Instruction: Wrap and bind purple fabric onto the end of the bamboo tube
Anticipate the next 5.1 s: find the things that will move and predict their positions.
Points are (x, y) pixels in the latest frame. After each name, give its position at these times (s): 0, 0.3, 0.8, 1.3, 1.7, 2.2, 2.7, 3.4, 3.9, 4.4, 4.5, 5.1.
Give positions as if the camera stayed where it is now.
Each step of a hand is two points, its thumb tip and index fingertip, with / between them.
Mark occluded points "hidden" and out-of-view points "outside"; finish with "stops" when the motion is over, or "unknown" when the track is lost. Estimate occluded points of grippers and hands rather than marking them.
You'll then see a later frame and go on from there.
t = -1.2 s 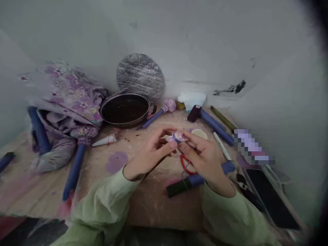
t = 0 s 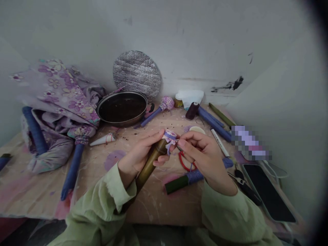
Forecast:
bamboo tube with purple fabric cap: (148, 170) (146, 174) (149, 174) (154, 167) (162, 174) (162, 184) (164, 196) (164, 210) (160, 204) (158, 185) (157, 185) (164, 180)
red and yellow scissors: (184, 159) (184, 159) (184, 159) (184, 159) (184, 159) (184, 159) (184, 159) (184, 159) (184, 159) (184, 159) (184, 159) (174, 157)
left hand: (164, 131)/(177, 138) (167, 132)/(178, 140) (170, 132)/(188, 144) (172, 147)/(176, 131) (165, 145)/(163, 149) (167, 134)/(166, 135) (166, 147)/(171, 140) (168, 158)/(173, 159) (159, 151)/(164, 150) (144, 142)/(148, 140) (143, 143)/(147, 140) (136, 135)/(139, 136)
right hand: (178, 142)/(178, 147) (176, 140)/(172, 134) (175, 144)/(167, 135) (173, 137)/(169, 131) (173, 135)/(169, 132) (171, 138)/(165, 136) (163, 146)/(159, 147) (171, 148)/(165, 142) (247, 135)/(247, 127) unknown

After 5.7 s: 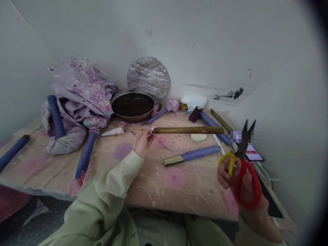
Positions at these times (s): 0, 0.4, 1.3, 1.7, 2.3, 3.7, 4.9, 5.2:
bamboo tube with purple fabric cap: (187, 130) (182, 133) (181, 135) (180, 138) stops
red and yellow scissors: (241, 161) (170, 175) (164, 170) (166, 169) (169, 167) (173, 170) (178, 166) (178, 165)
left hand: (149, 127)/(151, 128) (154, 133)/(154, 135) (152, 137)/(152, 136) (157, 140)/(156, 137) (161, 144)/(159, 141) (163, 148)/(159, 142) stops
right hand: (241, 168)/(224, 167) (164, 186)/(166, 185) (163, 174)/(156, 175) unknown

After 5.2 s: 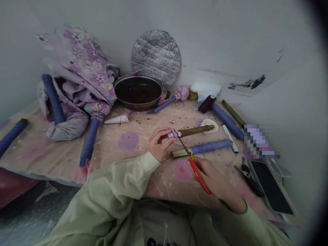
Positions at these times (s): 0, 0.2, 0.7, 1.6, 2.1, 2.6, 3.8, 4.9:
red and yellow scissors: (191, 159) (192, 157) (193, 157) (196, 154) (197, 155) (198, 156) (191, 150) (192, 150)
right hand: (188, 164)/(192, 173) (188, 162)/(190, 170) (188, 161)/(197, 174) (189, 160)/(200, 172) unknown

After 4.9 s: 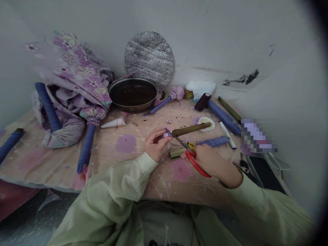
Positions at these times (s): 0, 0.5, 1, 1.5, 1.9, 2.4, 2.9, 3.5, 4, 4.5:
bamboo tube with purple fabric cap: (190, 128) (190, 129) (190, 129) (190, 129) (189, 129) (191, 127) (184, 125) (181, 123) (182, 122) (168, 123)
red and yellow scissors: (189, 150) (191, 151) (191, 149) (194, 150) (206, 137) (183, 132) (175, 141) (168, 149) (185, 97) (174, 126)
left hand: (171, 138)/(166, 131) (172, 139)/(167, 132) (172, 138)/(167, 132) (172, 138)/(167, 131) (171, 137)/(167, 131) (172, 138)/(167, 131) (163, 128)/(159, 125) (155, 122)/(155, 123) stops
right hand: (183, 153)/(191, 158) (184, 153)/(191, 160) (187, 151)/(194, 157) (190, 156)/(196, 163) (196, 137)/(191, 146) (171, 133)/(172, 134) unknown

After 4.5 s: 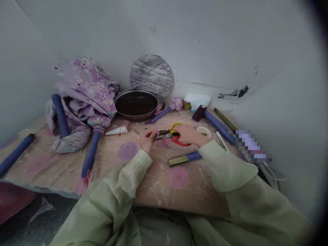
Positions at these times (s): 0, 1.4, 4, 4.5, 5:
bamboo tube with purple fabric cap: (167, 132) (193, 156) (188, 149) stops
red and yellow scissors: (172, 135) (209, 137) hidden (204, 132) (200, 133)
left hand: (157, 130)/(156, 132) (176, 119)/(180, 115) (178, 133)/(175, 132) (175, 136)/(178, 134) (177, 130)/(177, 137)
right hand: (173, 136)/(173, 132) (187, 147)/(180, 143) unknown

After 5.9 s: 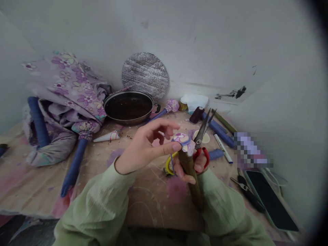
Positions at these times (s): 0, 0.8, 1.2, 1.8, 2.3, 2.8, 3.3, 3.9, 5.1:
bamboo tube with purple fabric cap: (190, 173) (169, 188) (170, 191) (165, 189) (162, 192) (169, 195) (157, 195) (148, 198) (134, 196)
red and yellow scissors: (198, 142) (202, 144) (205, 160) (213, 151) (205, 146) (204, 144) (206, 146) (210, 148) (215, 156)
left hand: (182, 148)/(179, 133) (159, 124)/(168, 122) (160, 124)/(168, 124) (165, 126)/(173, 131) (169, 129)/(175, 135) (172, 136)/(181, 138) (174, 135)/(180, 139) (175, 135)/(178, 139) (175, 132)/(181, 145)
right hand: (198, 170)/(181, 178) (190, 155)/(193, 147) (196, 166)/(199, 161) (204, 167)/(214, 143) (202, 157)/(208, 139) (200, 157)/(206, 138) (203, 159)/(207, 144) (212, 158)/(214, 150) (205, 166)/(218, 154)

